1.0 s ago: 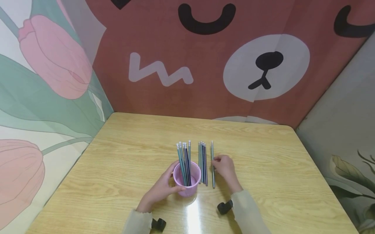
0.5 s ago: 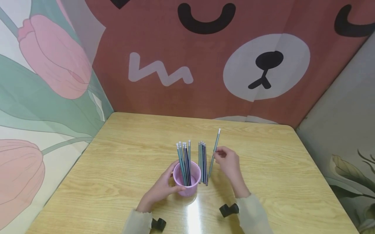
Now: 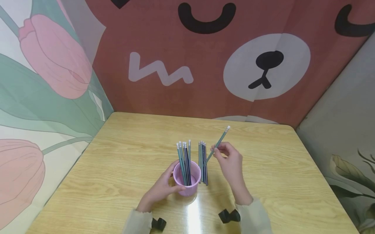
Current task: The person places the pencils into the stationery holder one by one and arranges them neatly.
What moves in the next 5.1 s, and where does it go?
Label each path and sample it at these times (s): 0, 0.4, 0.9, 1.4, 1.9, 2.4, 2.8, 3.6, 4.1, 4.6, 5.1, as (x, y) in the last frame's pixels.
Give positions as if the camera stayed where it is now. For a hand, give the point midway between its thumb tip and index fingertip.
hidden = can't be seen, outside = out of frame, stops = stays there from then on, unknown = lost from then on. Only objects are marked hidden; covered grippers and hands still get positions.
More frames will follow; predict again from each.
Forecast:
teal striped pencil: (217, 146) (208, 149) (201, 157) (199, 163) (198, 164) (191, 163) stops
right hand: (216, 148) (207, 151) (202, 157) (200, 158) (200, 159) (202, 158) (207, 158) (208, 161) (207, 161) (207, 161) (210, 158)

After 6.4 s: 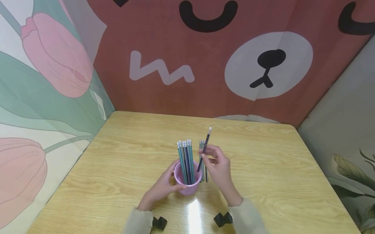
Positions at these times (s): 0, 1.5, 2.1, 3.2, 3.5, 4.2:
dark striped pencil: (204, 150) (194, 161) (194, 161) (194, 161) (194, 161) hidden
dark striped pencil: (206, 161) (206, 161) (206, 161) (208, 162) (210, 160) (211, 145)
right hand: (204, 151) (206, 153) (209, 156) (209, 162) (211, 159) (211, 145)

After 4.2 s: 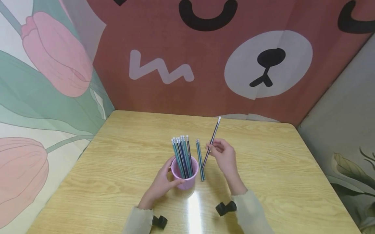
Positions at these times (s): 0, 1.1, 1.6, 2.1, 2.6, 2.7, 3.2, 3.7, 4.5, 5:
dark striped pencil: (211, 144) (197, 152) (196, 154) (190, 155) stops
teal striped pencil: (202, 160) (202, 160) (202, 160) (202, 160) (202, 160) (202, 160) (202, 160) (202, 160) (209, 152) (213, 139)
right hand: (211, 144) (197, 152) (197, 153) (195, 156) (205, 156) (206, 158) (202, 161) (202, 162) (209, 153) (211, 143)

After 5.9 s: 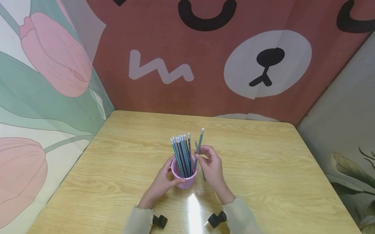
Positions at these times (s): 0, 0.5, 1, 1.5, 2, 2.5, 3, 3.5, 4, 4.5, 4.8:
teal striped pencil: (198, 151) (196, 160) (191, 156) (191, 156) (191, 156) (191, 156) (191, 156) (191, 156) (191, 156) hidden hidden
teal striped pencil: (200, 161) (200, 161) (200, 161) (200, 161) (200, 161) (202, 161) (202, 157) (209, 145) (206, 144) (195, 154) (195, 154)
right hand: (198, 152) (197, 153) (197, 153) (204, 159) (203, 162) (203, 164) (205, 157) (210, 148) (205, 147) (196, 156) (196, 156)

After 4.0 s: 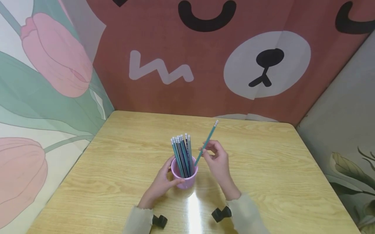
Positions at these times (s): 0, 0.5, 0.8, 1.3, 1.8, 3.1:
teal striped pencil: (206, 144) (195, 154) (195, 154) (196, 154) stops
right hand: (204, 147) (196, 156) (195, 156) (196, 156) (196, 156) (209, 156)

